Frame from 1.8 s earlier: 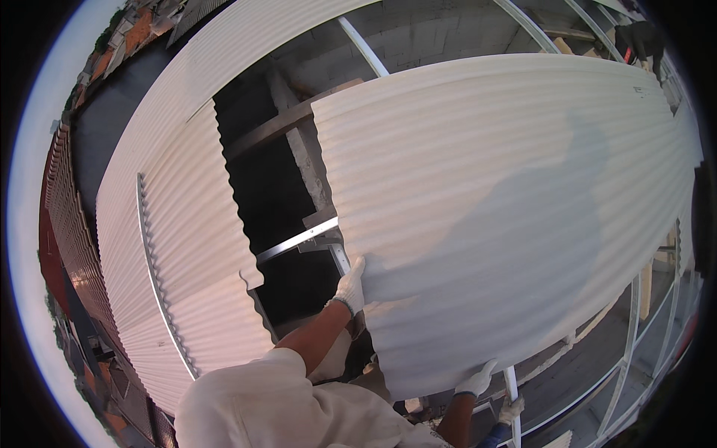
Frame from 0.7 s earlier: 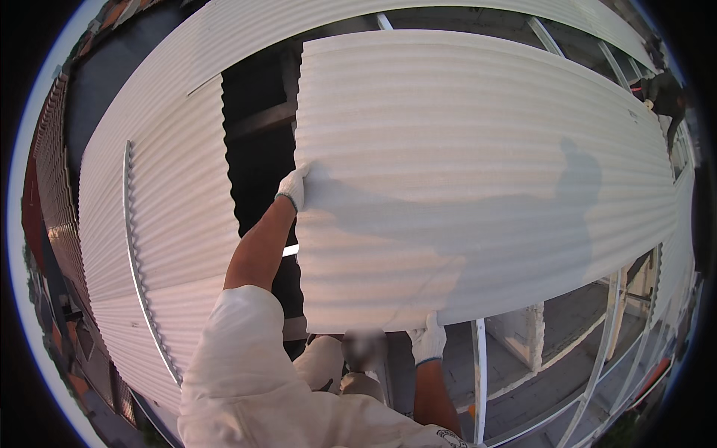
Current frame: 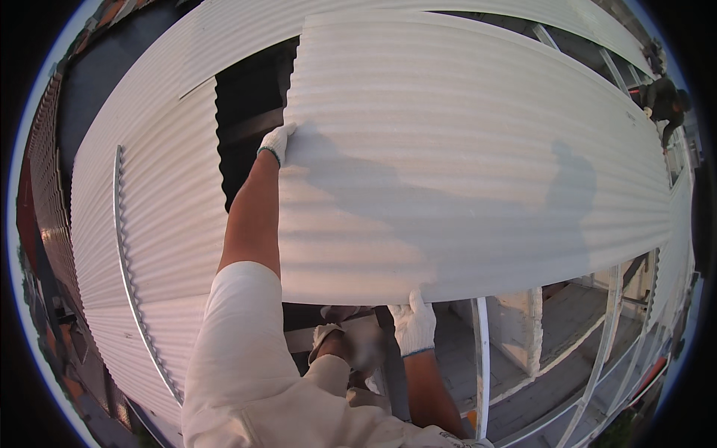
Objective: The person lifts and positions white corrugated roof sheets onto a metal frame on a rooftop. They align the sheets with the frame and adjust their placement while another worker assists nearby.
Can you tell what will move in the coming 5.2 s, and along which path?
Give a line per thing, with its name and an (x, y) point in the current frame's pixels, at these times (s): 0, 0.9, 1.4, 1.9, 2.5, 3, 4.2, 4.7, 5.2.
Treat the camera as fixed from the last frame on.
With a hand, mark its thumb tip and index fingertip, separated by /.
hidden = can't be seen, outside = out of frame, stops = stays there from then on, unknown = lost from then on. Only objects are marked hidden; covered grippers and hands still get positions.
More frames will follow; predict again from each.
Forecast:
white corrugated roof sheet: (482, 151) (512, 160) (499, 151) (481, 139) (442, 130) (419, 135) (378, 131) (367, 138) (376, 133)
left hand: (294, 124)/(296, 131) (282, 263)/(291, 262) (284, 263)/(293, 256) (302, 276)/(313, 270) (265, 288)/(273, 281) (277, 297)/(285, 290) (247, 305)/(253, 300) (277, 305)/(295, 305) (289, 293)/(299, 287)
right hand: (414, 292)/(415, 279) (399, 271)/(392, 266) (464, 266)/(458, 261) (469, 265)/(461, 260) (412, 264)/(405, 260) (416, 272)/(407, 271) (411, 266)/(412, 260) (401, 271)/(392, 270) (449, 260)/(448, 257)

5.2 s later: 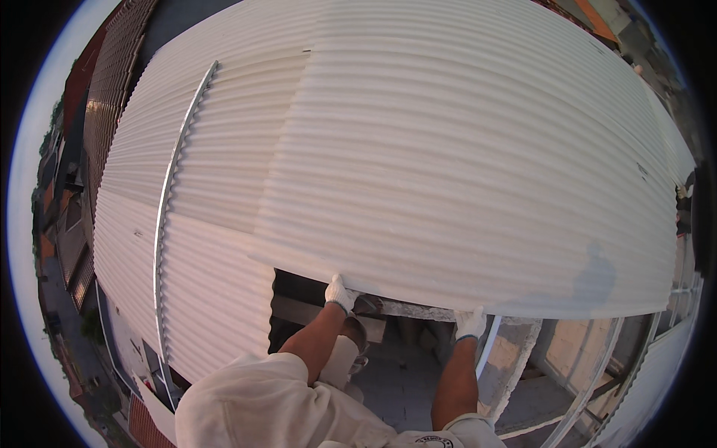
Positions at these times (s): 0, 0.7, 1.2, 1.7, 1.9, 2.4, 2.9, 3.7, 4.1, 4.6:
white corrugated roof sheet: (470, 174) (480, 174) (482, 171) (564, 200) (560, 190) (545, 187) (493, 166) (601, 262) stops
left hand: (334, 272)/(343, 271) (329, 273)/(336, 273) (328, 272)/(335, 272) (328, 265)/(337, 263) (324, 263)/(334, 260) (330, 267)/(340, 266) (341, 268)/(349, 269) (402, 339)/(392, 336) (431, 321)/(420, 318) (393, 332)/(387, 326)
right hand: (481, 304)/(479, 301) (489, 298)/(482, 295) (487, 297)/(483, 297) (476, 293)/(473, 292) (474, 290)/(467, 288) (482, 297)/(472, 296) (454, 338)/(451, 340) (435, 412)/(429, 412) (392, 415)/(384, 413) (419, 429)/(415, 426)

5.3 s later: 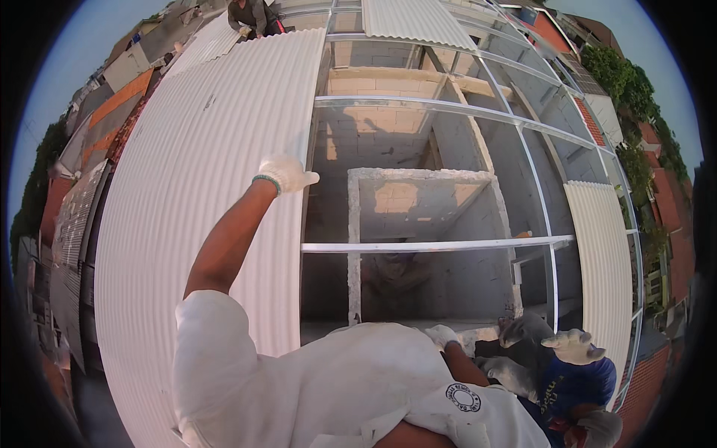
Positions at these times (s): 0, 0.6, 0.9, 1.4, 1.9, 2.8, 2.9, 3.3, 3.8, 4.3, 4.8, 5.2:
white corrugated roof sheet: (230, 190) (230, 190) (194, 348) (209, 330) (209, 332) (208, 334) (207, 336) (207, 337) (208, 338) (205, 343) (193, 285) (200, 223)
left hand: (321, 179)/(307, 169) (332, 352)/(345, 358) (328, 366)/(338, 356) (329, 365)/(333, 358) (332, 367)/(336, 360) (332, 367)/(336, 361) (333, 368)/(336, 362) (333, 368)/(337, 363) (334, 370)/(337, 364) (334, 372)/(339, 367) (333, 368)/(339, 362) (319, 318)/(325, 323)
right hand: (435, 335)/(437, 333) (443, 281)/(448, 282) (370, 240)/(378, 223) (317, 229)/(327, 230) (321, 236)/(327, 233) (324, 239)/(327, 234) (323, 241)/(327, 236) (324, 242)/(326, 237) (326, 244)/(328, 235) (327, 250)/(330, 240) (356, 296)/(356, 283) (378, 282)/(384, 272)

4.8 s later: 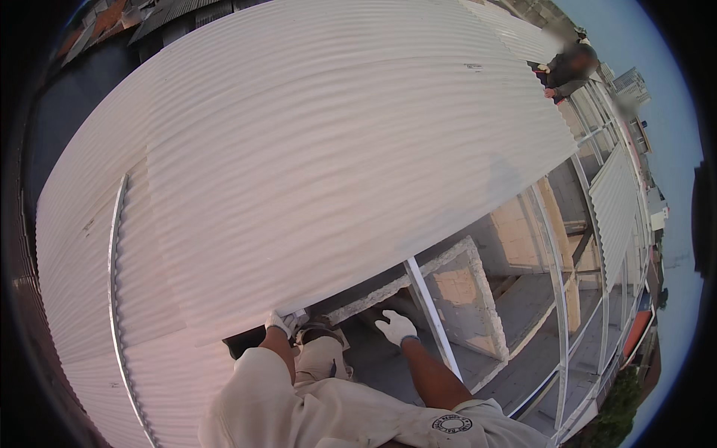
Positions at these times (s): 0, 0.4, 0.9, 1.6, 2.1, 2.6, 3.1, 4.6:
white corrugated roof sheet: (358, 162) (475, 176) (516, 206) (516, 206) (516, 206) (516, 206) (333, 198) (358, 192)
left hand: (273, 308)/(281, 309) (326, 278)/(323, 284) (369, 303)/(360, 304) (367, 295)/(362, 297) (345, 328)/(336, 329) (217, 326)/(206, 327) (168, 300)/(174, 318) (163, 309)/(161, 319)
right hand: (378, 322)/(386, 311) (404, 343)/(411, 339) (373, 393)/(372, 394) (401, 378)/(400, 379) (359, 386)/(364, 380) (426, 318)/(443, 310) (423, 306)/(432, 305) (435, 241)/(431, 243)

